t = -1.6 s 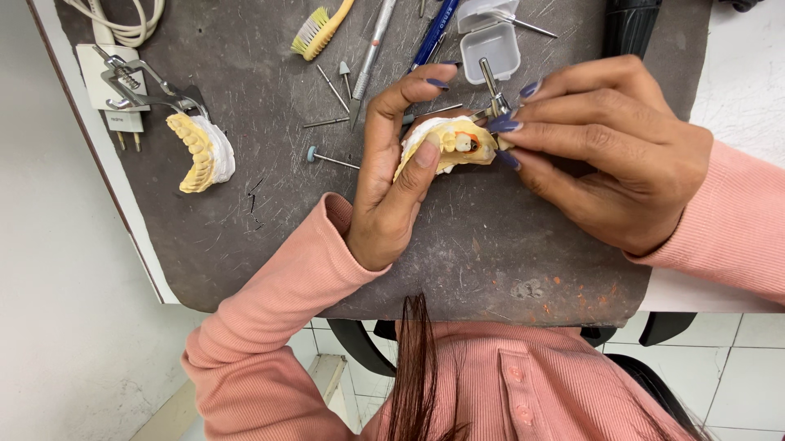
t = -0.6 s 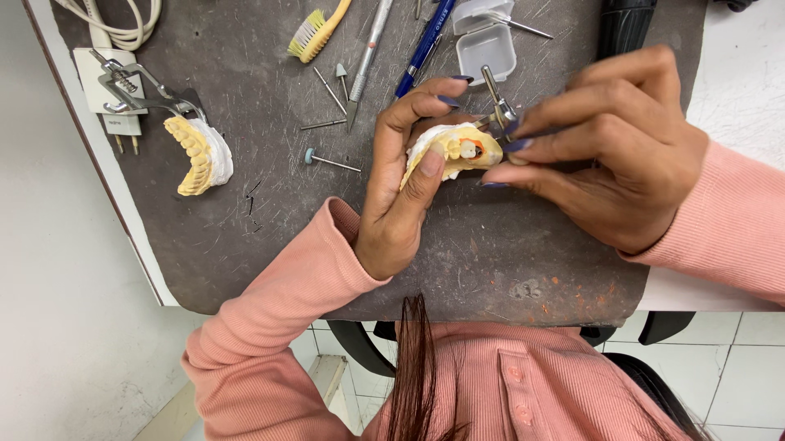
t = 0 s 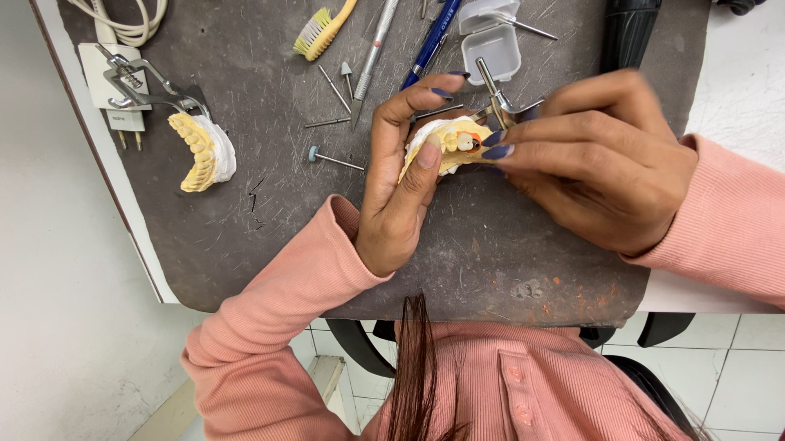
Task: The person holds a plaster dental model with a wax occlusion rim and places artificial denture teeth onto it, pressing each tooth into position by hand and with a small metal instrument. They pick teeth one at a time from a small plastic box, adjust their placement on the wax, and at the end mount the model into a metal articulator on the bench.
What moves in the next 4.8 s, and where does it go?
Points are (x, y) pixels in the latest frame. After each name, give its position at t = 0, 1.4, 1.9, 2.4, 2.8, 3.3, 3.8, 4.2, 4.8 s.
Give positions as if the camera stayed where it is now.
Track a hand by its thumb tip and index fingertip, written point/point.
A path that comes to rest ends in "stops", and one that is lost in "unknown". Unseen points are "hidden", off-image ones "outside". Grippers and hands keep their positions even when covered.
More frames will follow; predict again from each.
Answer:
yellow plaster dental model with orange wax and metal hinge bar: (446, 142) (449, 142) (447, 142) (447, 143) (445, 145) (448, 149) (441, 145) (442, 149) (448, 158)
small ivory artificial tooth: hidden (484, 147) (481, 146) (481, 148) (482, 150) (482, 152) (471, 147) (477, 149) (470, 155)
left hand: (430, 149)/(436, 108) (437, 154)/(442, 116) (437, 159)/(440, 118) (437, 159)/(441, 122) (431, 160)/(438, 121) (434, 167)/(442, 131) (420, 155)/(432, 124) (425, 162)/(436, 126) (406, 159)/(423, 118)
right hand: (512, 167)/(511, 145) (503, 173)/(533, 136) (506, 166)/(531, 143) (507, 173)/(509, 140) (505, 171)/(500, 140) (495, 171)/(509, 141) (494, 161)/(488, 135) (498, 167)/(492, 136) (487, 180)/(492, 128)

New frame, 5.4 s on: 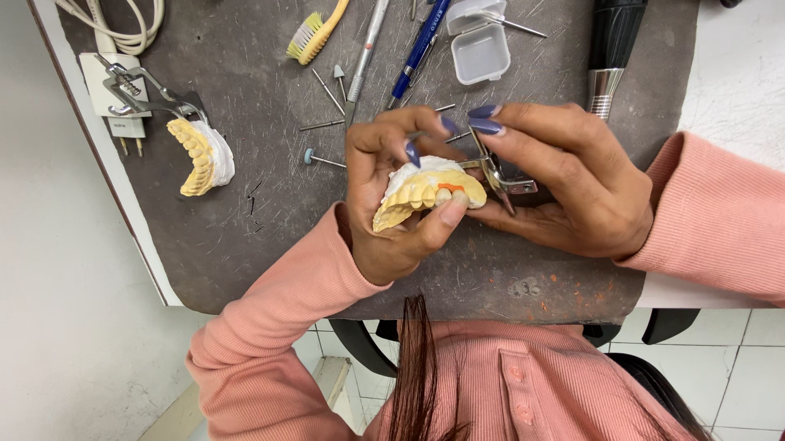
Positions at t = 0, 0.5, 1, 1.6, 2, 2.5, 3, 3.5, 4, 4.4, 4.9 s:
yellow plaster dental model with orange wax and metal hinge bar: (428, 191) (455, 192) (466, 217) (452, 171) (464, 140) (461, 124) (474, 111) (469, 114) (446, 121) (449, 123) (441, 126)
small ivory artificial tooth: (460, 197) (487, 203) (478, 192) (467, 179) (491, 124) (487, 117) (507, 92) (508, 124) (487, 140) (472, 152) (456, 145)
left hand: (460, 203)/(410, 152) (496, 243)/(465, 143) (483, 225)/(491, 186) (477, 196)/(443, 110) (477, 177)/(440, 106) (477, 149)/(456, 74) (459, 128)/(466, 68) (445, 133)/(447, 77) (458, 143)/(441, 90) (458, 136)/(449, 83) (464, 155)/(429, 83)
right hand: (478, 206)/(499, 128) (522, 204)/(499, 150) (521, 212)/(501, 189) (498, 180)/(528, 126) (506, 155)/(563, 58) (518, 135)/(510, 90) (517, 132)/(532, 71) (524, 151)/(557, 105) (509, 169)/(510, 152) (506, 174)/(512, 163) (499, 171)/(497, 164)

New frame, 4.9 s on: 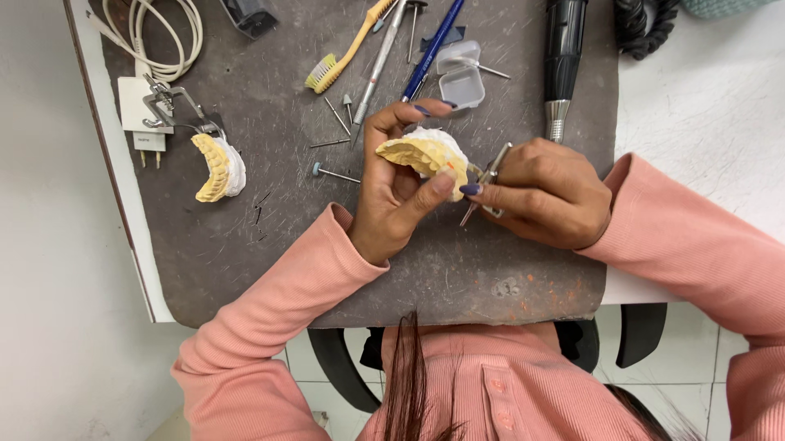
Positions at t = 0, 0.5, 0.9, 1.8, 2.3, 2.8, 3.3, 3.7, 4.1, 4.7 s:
yellow plaster dental model with orange wax and metal hinge bar: (427, 156) (459, 156) (450, 189) (472, 189) (473, 174) (462, 196) (436, 149) (428, 150) (438, 146) (438, 173)
small ivory artificial tooth: (440, 173) (426, 166) (434, 188) (456, 182) (451, 185) (449, 212) hidden hidden hidden (464, 181)
left hand: (448, 180)/(416, 120) (416, 145)/(444, 95) (384, 139)/(438, 117) (464, 234)/(432, 208) (463, 234)/(424, 170) (439, 227)/(425, 154) (432, 178)/(435, 107) (431, 179)/(427, 127) (416, 171)/(436, 114) (436, 178)/(458, 145)
right hand: (477, 197)/(477, 187) (470, 221)/(514, 157) (466, 214)/(467, 154) (482, 223)/(515, 159) (478, 207)/(518, 185) (482, 220)/(502, 196) (489, 170)/(508, 129) (467, 185)/(476, 134) (474, 168)/(474, 134) (477, 191)/(472, 164)

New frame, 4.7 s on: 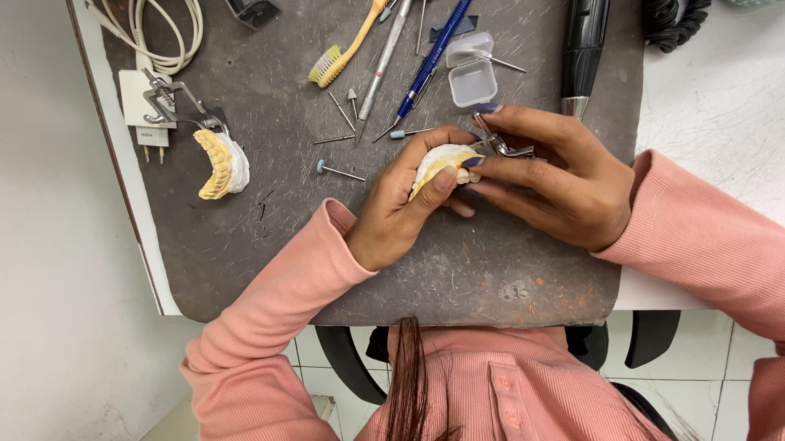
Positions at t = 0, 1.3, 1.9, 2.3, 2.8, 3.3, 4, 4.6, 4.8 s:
yellow plaster dental model with orange wax and metal hinge bar: (446, 168) (437, 183) (441, 190) (447, 175) (451, 182) (458, 191) (456, 192) (461, 196) (464, 188)
small ivory artificial tooth: (473, 176) (460, 186) (463, 196) (471, 183) (471, 179) (475, 177) (472, 177) (485, 189) (488, 181)
left hand: (445, 174)/(468, 139) (463, 195)/(451, 150) (472, 204)/(454, 147) (432, 167)/(456, 131) (422, 159)/(466, 144) (438, 175)/(468, 140) (433, 170)/(468, 131) (440, 173)/(459, 132) (450, 193)/(463, 135)
right hand: (486, 187)/(482, 159) (490, 197)/(491, 176) (489, 200)/(490, 180) (477, 190)/(473, 158) (482, 194)/(478, 154) (489, 186)/(485, 141) (498, 168)/(484, 146) (506, 163)/(481, 147) (506, 160)/(483, 141)

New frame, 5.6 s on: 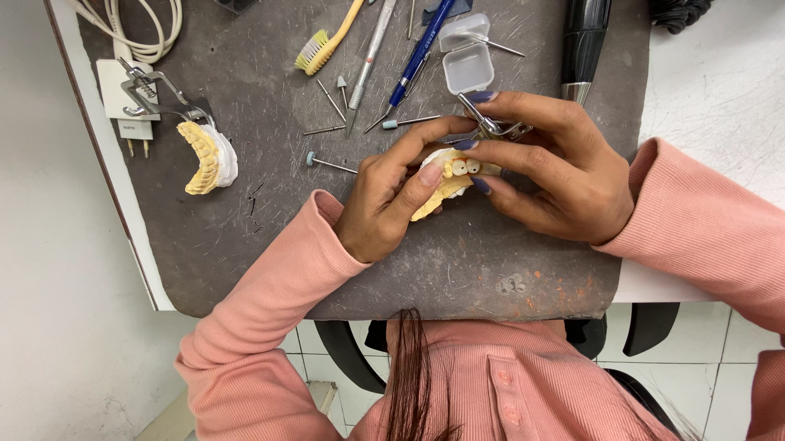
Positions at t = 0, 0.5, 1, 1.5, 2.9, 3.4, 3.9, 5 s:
yellow plaster dental model with orange wax and metal hinge bar: (448, 175) (448, 174) (451, 170) (448, 168) (487, 199) (502, 173) (502, 173) (485, 160)
yellow and white dental cast on spring articulator frame: (208, 156) (208, 156) (208, 156) (208, 156) (208, 156) (218, 148) (305, 166) (650, 88)
small ivory artificial tooth: (472, 167) (476, 168) (473, 167) (475, 171) (498, 188) hidden hidden (502, 139)
left hand: (435, 167)/(460, 124) (439, 165)/(456, 114) (432, 159)/(457, 112) (435, 167)/(452, 121) (316, 150)/(310, 113) (254, 156)/(138, 132) (333, 201)/(222, 158) (494, 187)/(477, 130)
right hand: (485, 176)/(478, 148) (488, 175)/(482, 152) (501, 171)/(488, 150) (493, 181)/(487, 154) (512, 163)/(506, 124) (558, 113)/(570, 78) (571, 167)/(630, 34) (697, 37)/(617, 49)

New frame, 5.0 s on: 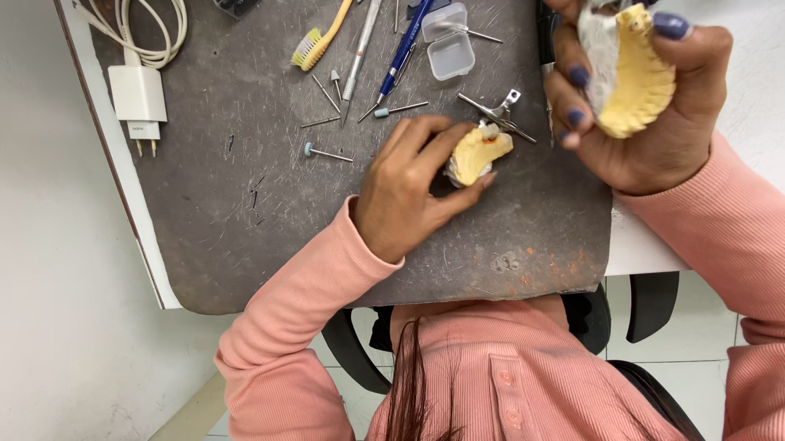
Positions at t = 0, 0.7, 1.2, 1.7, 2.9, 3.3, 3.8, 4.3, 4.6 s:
yellow plaster dental model with orange wax and metal hinge bar: (477, 153) (425, 104) (355, 79) (377, 94) (381, 96) (379, 97) (383, 105) (444, 134) (492, 151)
yellow and white dental cast on spring articulator frame: (626, 71) (590, 80) (545, 139) (495, 167) (491, 150) stops
small ivory artificial tooth: (492, 131) (454, 75) (377, 43) (412, 65) (412, 68) (410, 71) (419, 79) (477, 159) (506, 189)
left hand: (487, 179)/(467, 124) (436, 133)/(404, 75) (370, 111)/(333, 66) (368, 115)/(355, 73) (364, 110)/(358, 77) (361, 112)/(359, 80) (379, 132)/(351, 83) (418, 147)/(419, 87) (451, 158)/(467, 110)
right hand: (664, 22)/(594, 40) (623, 51)/(580, 29) (568, 97)/(561, 44) (518, 121)/(512, 89) (672, 337)/(726, 287) (688, 352)/(729, 302) (701, 230)/(726, 162) (609, 91)/(616, 24) (567, 125)/(503, 137)

